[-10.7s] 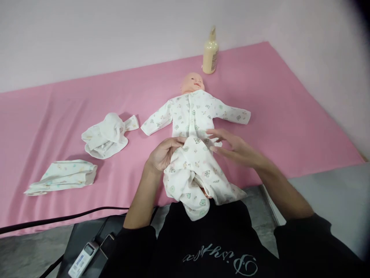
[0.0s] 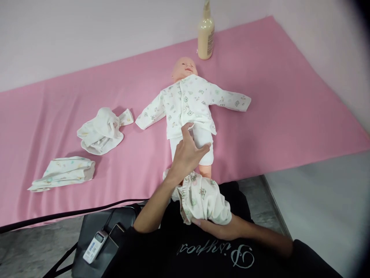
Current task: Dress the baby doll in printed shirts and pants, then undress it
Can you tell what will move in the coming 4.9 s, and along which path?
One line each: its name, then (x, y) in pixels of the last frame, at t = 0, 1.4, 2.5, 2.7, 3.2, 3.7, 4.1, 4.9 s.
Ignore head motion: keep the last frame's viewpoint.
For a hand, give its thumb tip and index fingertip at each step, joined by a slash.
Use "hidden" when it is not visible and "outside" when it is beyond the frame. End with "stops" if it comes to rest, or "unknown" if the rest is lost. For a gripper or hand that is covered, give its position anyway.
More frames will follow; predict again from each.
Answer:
white printed baby pants: (201, 198) (211, 189) (220, 181) (220, 179) (222, 178) (220, 177) (220, 178) (215, 178)
left hand: (209, 144)/(194, 125) (207, 141)/(187, 127) (216, 160)/(200, 141) (217, 183)/(209, 157) (222, 199)/(221, 170) (225, 198)/(220, 168) (219, 191)/(223, 181) (198, 176)/(208, 173)
right hand: (198, 223)/(184, 216) (236, 187)/(221, 172) (239, 183)/(226, 165) (240, 181)/(225, 164) (239, 180)/(225, 163) (239, 178)/(226, 164) (239, 177)/(224, 163) (239, 175)/(229, 159)

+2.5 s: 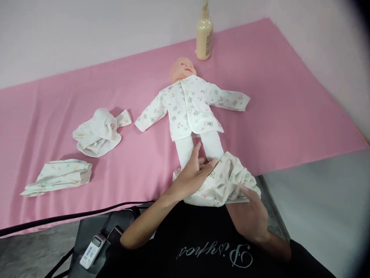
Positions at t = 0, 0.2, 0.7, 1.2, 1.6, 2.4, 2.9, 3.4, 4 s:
white printed baby pants: (221, 182) (221, 181) (223, 179) (221, 178) (221, 179) (216, 179) (210, 174) (205, 167) (202, 169)
left hand: (217, 161)/(200, 142) (218, 184)/(209, 158) (224, 200)/(222, 171) (226, 200)/(221, 169) (220, 192)/(224, 182) (198, 177)/(209, 174) (196, 154)/(204, 148) (194, 144)/(201, 139) (171, 161)/(174, 151)
right hand: (240, 184)/(227, 165) (241, 182)/(226, 165) (240, 180)/(226, 164) (241, 179)/(227, 165) (240, 178)/(225, 164) (240, 176)/(229, 160) (234, 180)/(226, 164) (225, 187)/(220, 171) (221, 150)/(216, 148)

